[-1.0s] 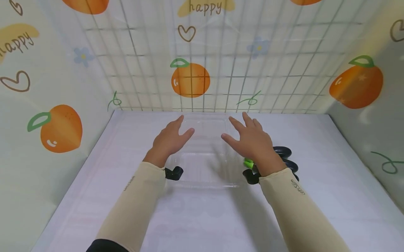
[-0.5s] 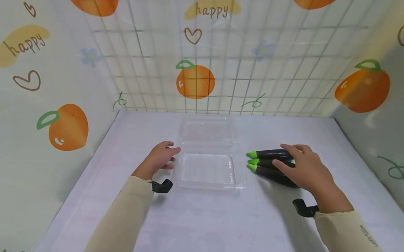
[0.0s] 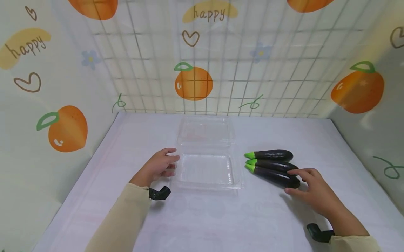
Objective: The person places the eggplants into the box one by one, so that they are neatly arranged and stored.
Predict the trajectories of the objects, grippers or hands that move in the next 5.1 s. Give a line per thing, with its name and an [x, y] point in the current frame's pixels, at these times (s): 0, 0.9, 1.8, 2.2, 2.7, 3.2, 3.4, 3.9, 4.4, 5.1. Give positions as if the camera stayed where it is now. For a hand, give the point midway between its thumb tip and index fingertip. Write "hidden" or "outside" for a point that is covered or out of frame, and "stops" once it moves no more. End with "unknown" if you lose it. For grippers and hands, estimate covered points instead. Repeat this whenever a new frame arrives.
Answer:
dark purple eggplant with green stem: [275, 177] [275, 171] [213, 152] [209, 154] [208, 159] stops
dark purple eggplant with green stem: [274, 165] [274, 165] [274, 165] [274, 165] [274, 165] [274, 165] [274, 165] [273, 162] [265, 154] [215, 160]
right hand: [294, 178] [297, 174] [239, 153] [235, 153] [251, 149] [301, 159] [297, 164] [292, 164] [283, 157] [239, 160]

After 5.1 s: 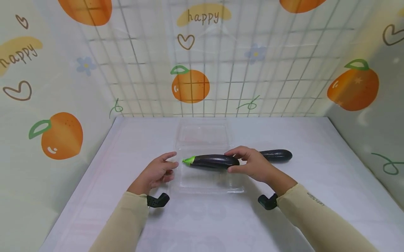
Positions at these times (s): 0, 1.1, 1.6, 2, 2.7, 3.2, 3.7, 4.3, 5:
dark purple eggplant with green stem: [213, 162] [207, 179] [206, 173] stops
dark purple eggplant with green stem: [271, 155] [271, 155] [271, 155] [271, 155] [270, 156] [267, 156] [254, 143] [217, 155] [208, 169]
right hand: [238, 161] [232, 162] [257, 152] [281, 148] [286, 153] [285, 155] [274, 144] [240, 155] [230, 167]

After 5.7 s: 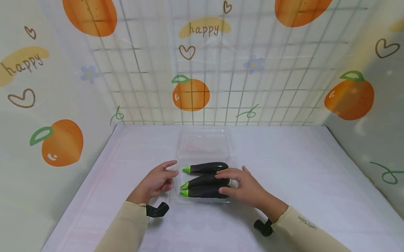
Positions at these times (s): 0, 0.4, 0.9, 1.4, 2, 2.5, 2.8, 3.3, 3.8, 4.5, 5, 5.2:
right hand: [230, 181] [244, 157] [256, 136] [248, 136] [243, 138] [245, 137] [246, 140] [248, 146] [250, 153] [252, 168] [252, 170] [252, 172]

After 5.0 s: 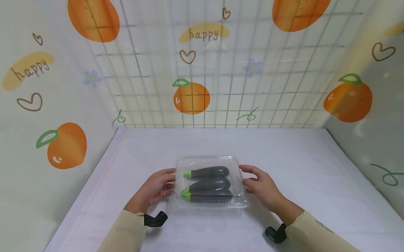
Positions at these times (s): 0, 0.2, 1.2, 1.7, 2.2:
left hand: [191, 170] [190, 171] [190, 183] stops
right hand: [251, 171] [252, 174] [253, 184] stops

